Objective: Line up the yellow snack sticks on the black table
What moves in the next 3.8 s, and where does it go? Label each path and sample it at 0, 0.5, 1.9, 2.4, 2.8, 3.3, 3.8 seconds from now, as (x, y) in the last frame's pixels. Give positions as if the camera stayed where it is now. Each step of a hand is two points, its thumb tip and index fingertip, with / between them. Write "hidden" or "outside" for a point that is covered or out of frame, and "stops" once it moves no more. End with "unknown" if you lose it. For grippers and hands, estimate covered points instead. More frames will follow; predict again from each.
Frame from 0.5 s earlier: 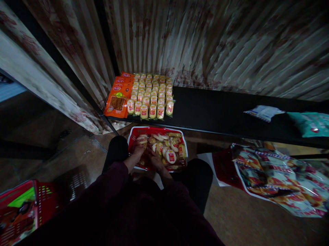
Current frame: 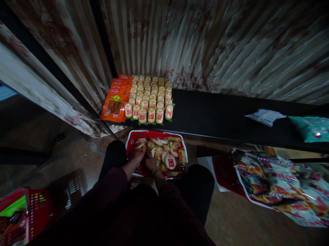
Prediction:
left hand: (146, 151)/(146, 149) (145, 152)/(145, 150) (157, 153)/(157, 151) (159, 152)/(158, 148) (162, 155)/(160, 149) (164, 155)/(164, 151) (164, 156)/(163, 150)

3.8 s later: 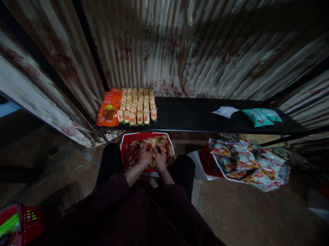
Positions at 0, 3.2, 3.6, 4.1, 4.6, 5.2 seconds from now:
yellow wrapped snack stick: (152, 144) (150, 144) (150, 142) (151, 141) (154, 137) (157, 125)
left hand: (152, 149)/(151, 144) (146, 147)/(147, 144) (148, 147)/(149, 143) (149, 149)/(151, 142) (151, 147)/(154, 139) (155, 134)/(157, 127)
right hand: (154, 147)/(155, 143) (153, 148)/(153, 146) (154, 147)/(152, 144) (153, 145)/(153, 142) (157, 142)/(156, 138) (158, 128)/(158, 125)

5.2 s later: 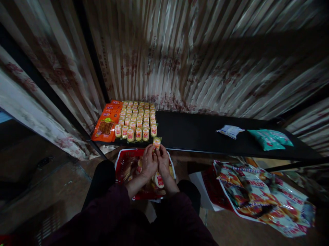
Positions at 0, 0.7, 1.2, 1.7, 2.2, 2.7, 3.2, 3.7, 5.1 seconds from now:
yellow wrapped snack stick: (156, 143) (158, 134) (155, 133) (155, 133) (155, 132) (154, 129) (154, 130) (154, 134) (153, 133)
left hand: (154, 154)/(157, 146) (156, 144)/(157, 138) (155, 142)/(156, 136) (155, 144)/(156, 137) (155, 149)/(156, 137) (154, 148)/(158, 136) (154, 147)/(159, 137) (154, 151)/(159, 141) (148, 146)/(151, 138)
right hand: (157, 148)/(157, 143) (158, 139)/(158, 136) (157, 138)/(157, 135) (157, 138)/(157, 135) (158, 135)/(159, 131) (159, 128)/(157, 125) (161, 130)/(159, 128) (160, 136)/(158, 133) (161, 131)/(161, 129)

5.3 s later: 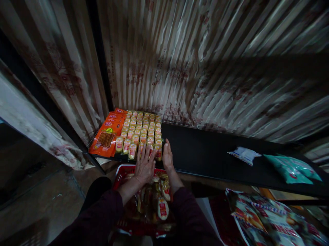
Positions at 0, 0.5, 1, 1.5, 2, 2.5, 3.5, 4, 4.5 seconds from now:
left hand: (154, 162)/(155, 150) (158, 157)/(158, 143) (158, 156)/(158, 143) (161, 141)/(160, 131) (158, 134)/(156, 128) (157, 133)/(156, 127) (153, 125)/(151, 120) stops
right hand: (167, 143)/(166, 140) (164, 139)/(163, 135) (165, 139)/(165, 135) (169, 133)/(166, 130) (165, 128)/(162, 126) (165, 128)/(162, 126) unknown

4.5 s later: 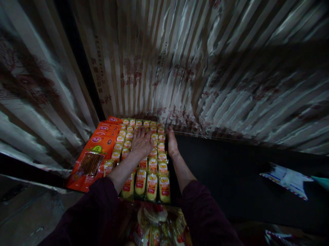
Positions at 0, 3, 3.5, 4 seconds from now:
left hand: (152, 139)/(149, 130) outside outside outside
right hand: (172, 130)/(170, 127) outside outside outside

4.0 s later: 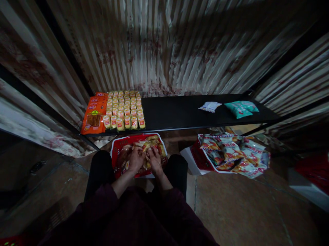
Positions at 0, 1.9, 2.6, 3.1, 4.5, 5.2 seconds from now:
left hand: (144, 154)/(143, 151) (142, 145)/(141, 143) (146, 145)/(144, 143) (144, 149)/(143, 147) (146, 149)/(145, 146) (147, 148)/(145, 147)

